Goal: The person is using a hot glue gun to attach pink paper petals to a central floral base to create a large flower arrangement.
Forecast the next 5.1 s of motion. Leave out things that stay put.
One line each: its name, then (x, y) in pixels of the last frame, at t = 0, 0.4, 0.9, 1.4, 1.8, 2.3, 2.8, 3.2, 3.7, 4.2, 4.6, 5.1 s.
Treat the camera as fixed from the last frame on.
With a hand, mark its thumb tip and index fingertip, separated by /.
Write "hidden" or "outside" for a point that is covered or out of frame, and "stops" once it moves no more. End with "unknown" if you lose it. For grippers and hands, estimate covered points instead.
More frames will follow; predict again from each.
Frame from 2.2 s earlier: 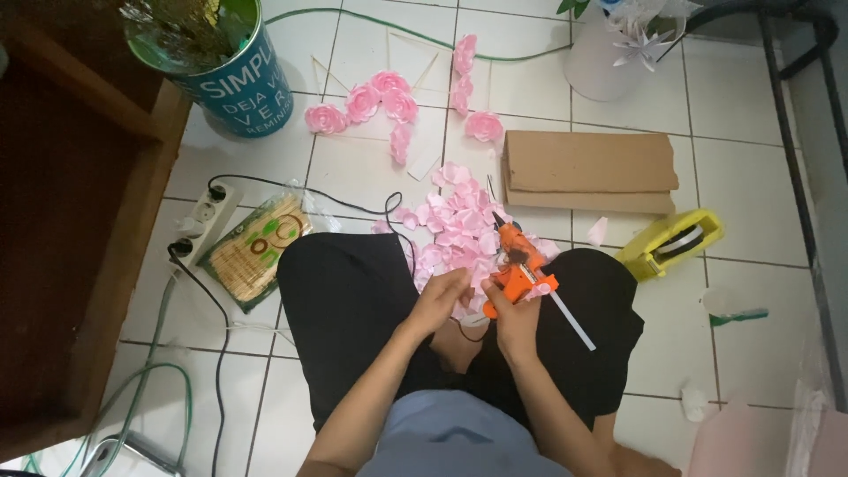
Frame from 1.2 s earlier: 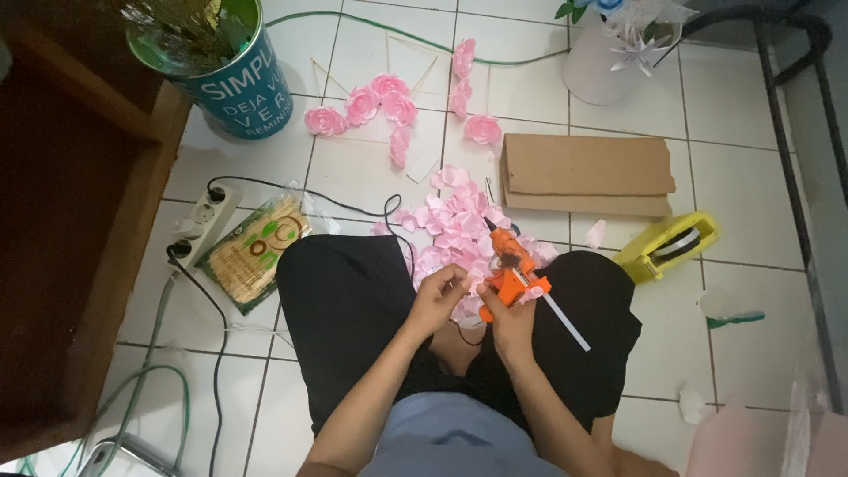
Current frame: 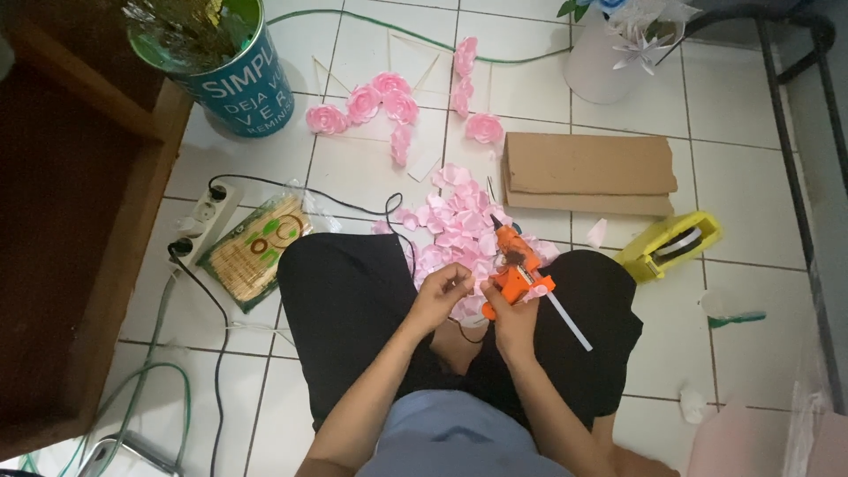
orange hot glue gun: (518, 258) (514, 260) (520, 260) (521, 259) (516, 258) (515, 259) (510, 263) (503, 271) (491, 276) (484, 280) (481, 282) (531, 226)
small pink flower on a wooden skewer: (537, 291) (533, 291) (533, 293) (539, 287) (539, 284) (535, 288) (531, 293) (527, 303) (509, 307) (502, 309) (498, 313) (556, 233)
pink petal: hidden hidden hidden hidden hidden (472, 282) (470, 283) (436, 255) (441, 256) (436, 255) (434, 254) (428, 249)
left hand: (474, 283)/(474, 286) (471, 281)/(472, 286) (487, 290)/(478, 282) (467, 277)/(476, 281) (475, 285)/(476, 287) (469, 272)/(476, 277) (468, 287)/(463, 267) (431, 264)/(437, 244) (435, 265)/(440, 245) (428, 264)/(436, 244) (429, 261)/(434, 241) (424, 261)/(427, 240)
right hand: (481, 288)/(505, 273) (479, 292)/(503, 275) (485, 290)/(513, 271) (486, 285)/(506, 274) (485, 287)/(501, 280) (482, 286)/(498, 277) (479, 293)/(501, 277) (488, 293)/(497, 287) (477, 291)/(486, 295) (472, 293)/(485, 300) (468, 296)/(479, 300) (529, 226)/(527, 244)

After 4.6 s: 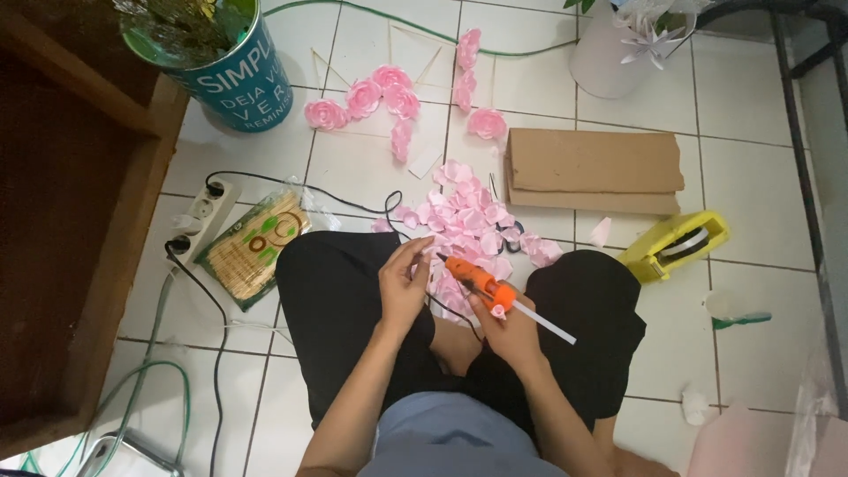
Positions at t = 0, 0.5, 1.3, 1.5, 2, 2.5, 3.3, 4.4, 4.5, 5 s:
orange hot glue gun: (481, 282) (533, 223) (552, 187) stops
small pink flower on a wooden skewer: (498, 311) (558, 229) (473, 255) (461, 262) (456, 264) (457, 267) (456, 272) (468, 263) stops
pink petal: (433, 252) (428, 246) (452, 249) (447, 251) (447, 256) (453, 265) hidden hidden hidden hidden
left hand: (429, 259)/(434, 239) (424, 258)/(427, 237) (455, 259)/(455, 236) (448, 262)/(451, 238) (446, 270)/(447, 245) (462, 279)/(460, 269) (462, 263)/(465, 276) (465, 271)/(459, 272) stops
right hand: (468, 294)/(479, 299) (531, 222)/(529, 240) (502, 250)/(481, 250) (478, 277)/(469, 275) (471, 278)/(464, 279) (472, 283)/(464, 282) (467, 287)/(461, 286) (473, 270)/(478, 266) stops

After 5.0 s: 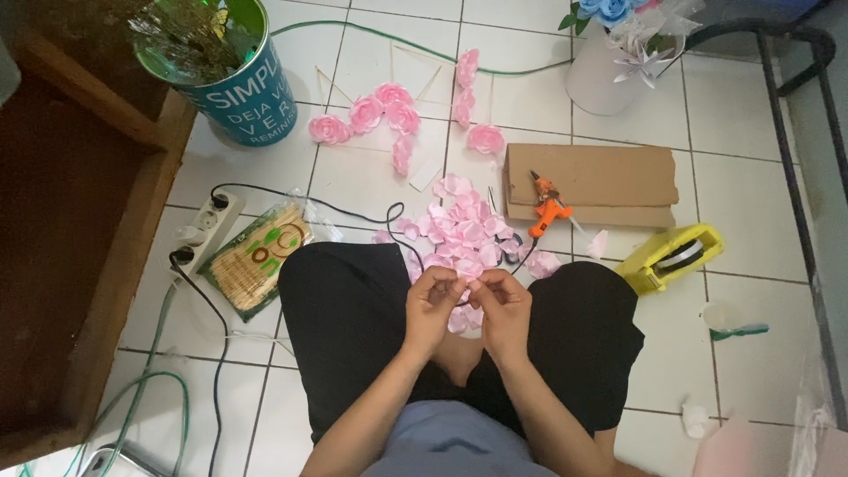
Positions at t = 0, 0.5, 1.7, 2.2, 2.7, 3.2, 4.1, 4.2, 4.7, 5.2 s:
small pink flower on a wooden skewer: (468, 274) (467, 275) (464, 276) (476, 278) (475, 272) (468, 277) (478, 285) (480, 287) (486, 286) (487, 284)
left hand: (469, 280)/(462, 281) (460, 281)/(457, 282) (457, 280)/(453, 279) (469, 281)/(472, 285) (472, 284)/(468, 282) (465, 283)/(460, 295) (472, 293)/(465, 301) (475, 296)/(468, 303) (481, 294)/(473, 302) (483, 294)/(479, 301)
right hand: (469, 281)/(474, 281) (469, 282)/(476, 283) (466, 285)/(470, 283) (483, 281)/(486, 284) (482, 279)/(480, 279) (476, 283)/(474, 283) (478, 297)/(484, 301) (482, 300)/(488, 305) (490, 301)/(493, 305) (492, 297)/(491, 302)

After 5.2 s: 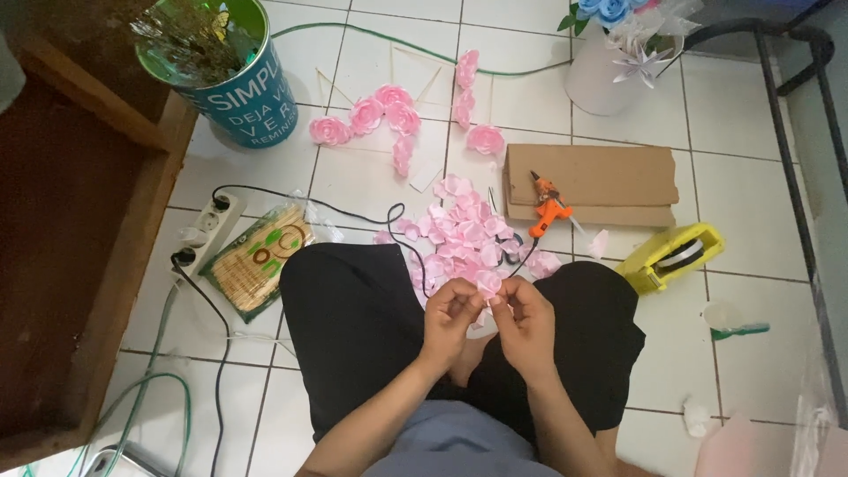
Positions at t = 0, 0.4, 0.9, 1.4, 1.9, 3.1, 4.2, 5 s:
orange hot glue gun: (549, 201) (549, 201) (549, 201) (549, 201) (549, 201) (549, 201) (566, 208) (512, 233)
small pink flower on a wooden skewer: (488, 284) (478, 284) (477, 284) (462, 287) (463, 292) (433, 262) (440, 240) (441, 242)
left hand: (484, 294)/(479, 301) (474, 293)/(467, 298) (471, 291)/(465, 299) (456, 279)/(453, 268) (478, 308)/(478, 299) (446, 270)/(450, 267) (449, 256)/(443, 252) (472, 268)/(461, 259)
right hand: (493, 297)/(491, 302) (481, 295)/(487, 295) (480, 296)/(485, 296) (468, 300)/(464, 303) (471, 307)/(470, 313) (467, 286)/(463, 277) (552, 227)/(558, 224) (486, 262)/(492, 266)

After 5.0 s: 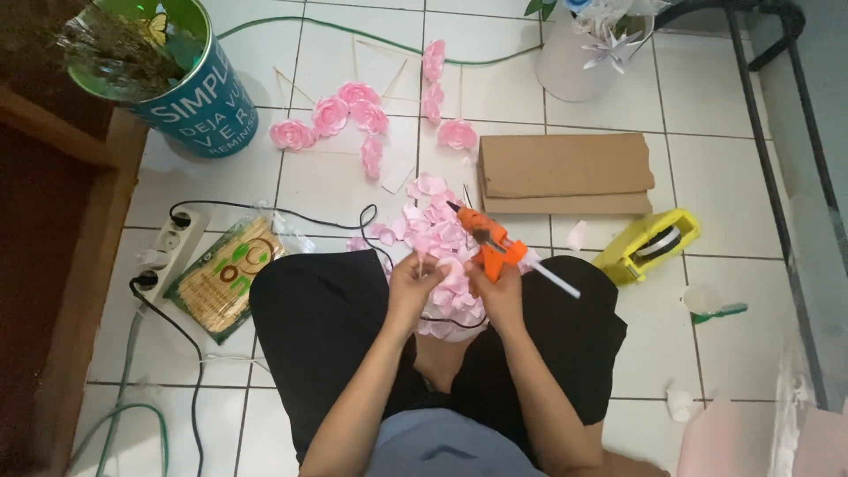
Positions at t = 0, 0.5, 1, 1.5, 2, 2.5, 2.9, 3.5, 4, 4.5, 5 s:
orange hot glue gun: (489, 238) (475, 291) (468, 296) (466, 288) (466, 291) (466, 291) (467, 287) (462, 284) (516, 245) (533, 190) (533, 190)
small pink flower on a wooden skewer: (420, 246) (400, 252) (407, 272) (406, 274) (402, 272) (383, 263) (402, 271) (405, 276) (399, 269) (400, 263) (405, 238)
pink petal: (449, 269) (423, 254) (423, 252) (424, 251) (420, 249) (418, 249) (422, 251) (423, 253) (418, 248) (425, 245) (427, 255)
left hand: (452, 271)/(441, 262) (422, 258)/(420, 249) (425, 258)/(425, 240) (419, 269)/(423, 242) (414, 267)/(416, 239) (413, 265)/(413, 238) (422, 266)/(421, 239) (419, 271)/(422, 244) (416, 267)/(416, 240) (428, 262)/(423, 238) (390, 245)/(401, 218)
right hand: (467, 265)/(472, 269) (470, 301)/(479, 300) (466, 304)/(477, 308) (464, 298)/(476, 298) (463, 300)/(479, 305) (465, 300)/(475, 303) (467, 295)/(477, 297) (463, 294)/(474, 298) (506, 258)/(517, 256) (504, 235)/(502, 231) (451, 294)/(451, 294)

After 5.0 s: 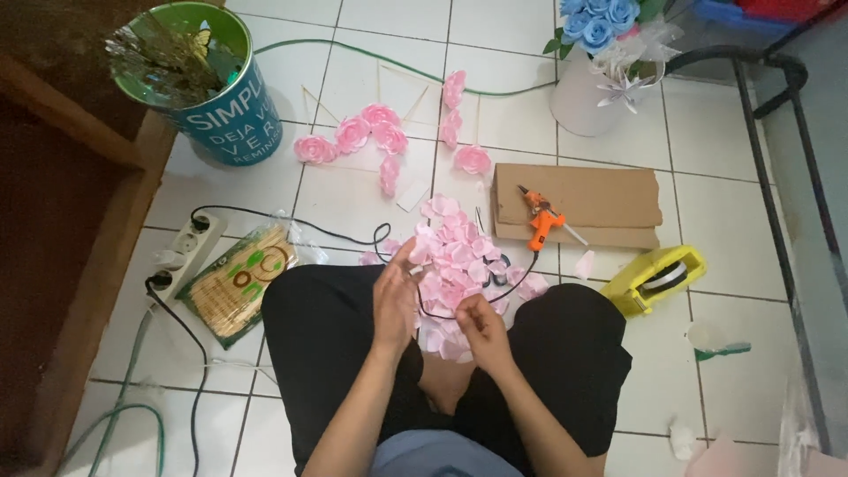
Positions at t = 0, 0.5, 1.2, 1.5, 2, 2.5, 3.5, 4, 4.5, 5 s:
small pink flower on a wooden skewer: (417, 256) (446, 290) (454, 296) (446, 294) (441, 295) (443, 286) (472, 276) (469, 280) (455, 298) (455, 301)
pink petal: (436, 273) (439, 285) (443, 287) (441, 290) hidden hidden hidden hidden hidden hidden
left hand: (402, 262)/(413, 236) (435, 305)/(446, 276) (448, 295)/(448, 281) (459, 297)/(450, 286) (452, 290)/(442, 292) (447, 292)/(449, 298) (431, 285)/(428, 272) (426, 283)/(438, 300) (451, 297)/(452, 294) (448, 301)/(454, 290)
right hand: (457, 313)/(456, 313) (467, 304)/(467, 306) (471, 300)/(465, 308) (461, 307)/(456, 315) (458, 308)/(454, 317) (457, 312)/(452, 317) (481, 299)/(475, 304) (473, 305)/(469, 313) stops

